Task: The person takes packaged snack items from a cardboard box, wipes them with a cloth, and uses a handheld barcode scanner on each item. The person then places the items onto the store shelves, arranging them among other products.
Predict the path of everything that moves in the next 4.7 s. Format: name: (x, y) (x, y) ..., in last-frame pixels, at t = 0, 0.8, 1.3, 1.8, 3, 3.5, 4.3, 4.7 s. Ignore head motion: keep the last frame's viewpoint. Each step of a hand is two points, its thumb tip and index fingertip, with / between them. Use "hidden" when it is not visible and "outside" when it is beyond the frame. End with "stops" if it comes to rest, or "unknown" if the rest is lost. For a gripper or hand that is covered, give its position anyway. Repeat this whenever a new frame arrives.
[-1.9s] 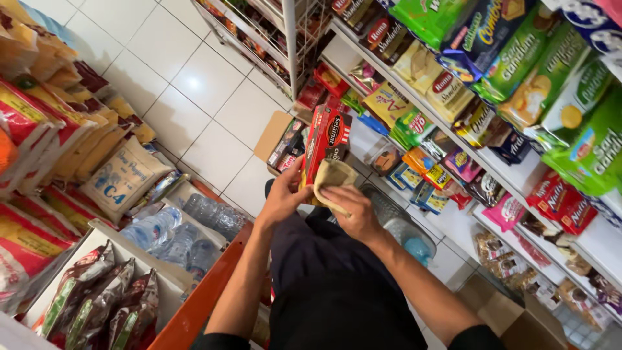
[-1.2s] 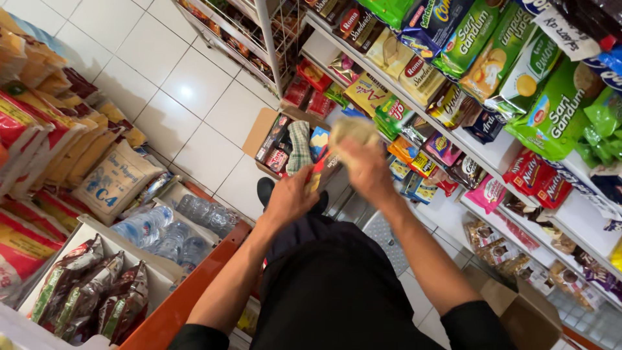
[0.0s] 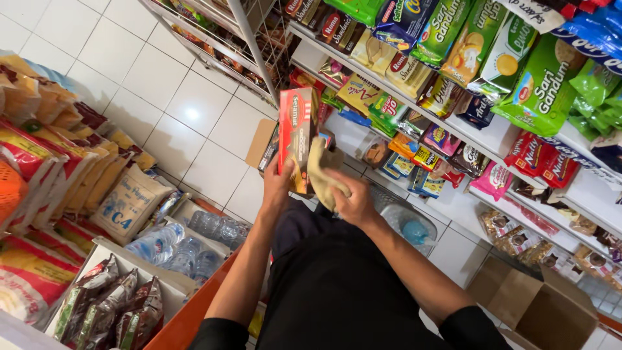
red Selamat chocolate wafer box: (298, 139) (278, 154) (264, 152) (262, 142) (314, 90) (273, 115) (253, 180) (259, 168)
beige cloth: (322, 173) (298, 173) (280, 183) (288, 174) (416, 24) (416, 39) stops
left hand: (291, 161)/(294, 150) (268, 165)/(292, 164) (253, 162)/(272, 162) (256, 149)/(266, 151) (311, 103)/(313, 96) (272, 127)/(272, 118) (255, 188)/(251, 188) (248, 172)/(254, 172)
right hand: (333, 185)/(327, 169) (303, 182)/(297, 168) (288, 178)/(279, 174) (291, 167)/(293, 156) (411, 63)/(434, 47) (332, 111)/(342, 100) (291, 171)/(294, 166) (293, 151)/(301, 147)

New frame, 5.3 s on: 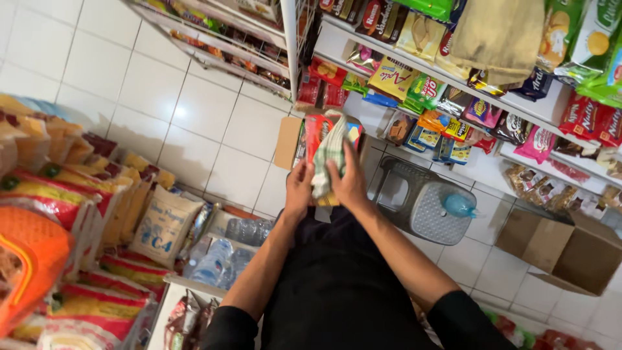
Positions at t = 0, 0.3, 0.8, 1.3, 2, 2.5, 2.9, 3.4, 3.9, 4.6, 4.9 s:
red Selamat chocolate wafer box: (316, 146) (317, 136) (308, 108) (311, 95) (424, 97) outside outside outside (330, 166) (318, 187) (316, 186)
green and white checkered cloth: (329, 157) (324, 168) (320, 171) (328, 158) (436, 151) outside outside outside stops
left hand: (311, 163)/(317, 163) (300, 152)/(313, 151) (312, 124)/(331, 128) (304, 125)/(324, 112) (410, 129)/(422, 99) outside outside outside (341, 172)/(319, 160) (327, 187)/(309, 185) (321, 187)/(309, 183)
right hand: (328, 162)/(343, 139) (327, 169)/(341, 144) (321, 179)/(329, 153) (332, 159)/(346, 135) (453, 154)/(461, 143) outside outside outside (348, 154)/(347, 149) (333, 171)/(335, 156) (325, 168)/(324, 171)

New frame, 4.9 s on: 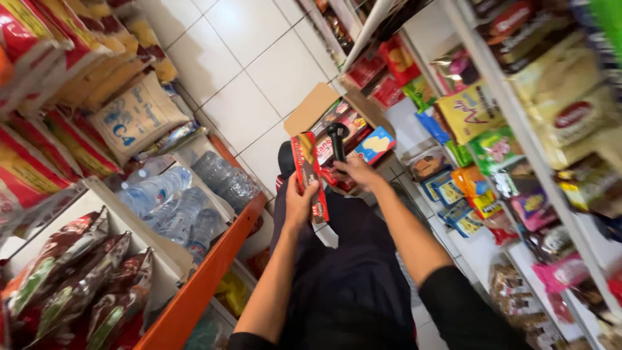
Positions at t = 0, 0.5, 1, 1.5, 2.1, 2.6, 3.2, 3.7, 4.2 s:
red Selamat chocolate wafer box: (309, 176) (293, 155) (307, 109) (288, 69) outside outside hidden hidden hidden
black handheld barcode scanner: (337, 142) (351, 171) (376, 168) (361, 156) (427, 148) outside outside hidden hidden
left hand: (314, 182)/(304, 168) (275, 167)/(292, 157) (301, 105)/(327, 102) (288, 77)/(302, 68) outside unknown
right hand: (331, 161)/(328, 164) (333, 193)/(331, 186) (345, 200)/(370, 162) (334, 190)/(358, 162) (317, 125)/(443, 111) outside unknown

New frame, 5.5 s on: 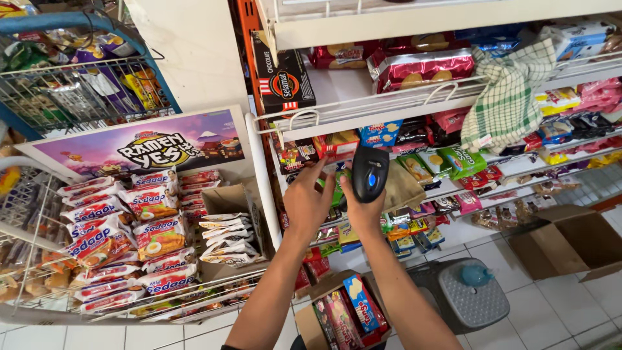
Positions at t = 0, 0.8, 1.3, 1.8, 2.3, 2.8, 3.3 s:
red Selamat chocolate wafer box: (336, 145) hidden hidden hidden hidden hidden (321, 153)
black handheld barcode scanner: (369, 174) (395, 337) outside outside outside (404, 326) (427, 226)
pink Tango wafer pack: (342, 319) (342, 319) (342, 319) (342, 319) (346, 323) (367, 311) (358, 267)
left hand: (333, 174)/(326, 156) (354, 319)/(353, 317) (342, 330)/(343, 321) (345, 337)/(354, 325) (345, 327)/(350, 326) (364, 305)/(365, 301) (340, 250)/(361, 256)
right hand: (343, 179)/(351, 166) (380, 333)/(379, 333) outside outside outside (386, 322)/(389, 321) (407, 224)/(433, 217)

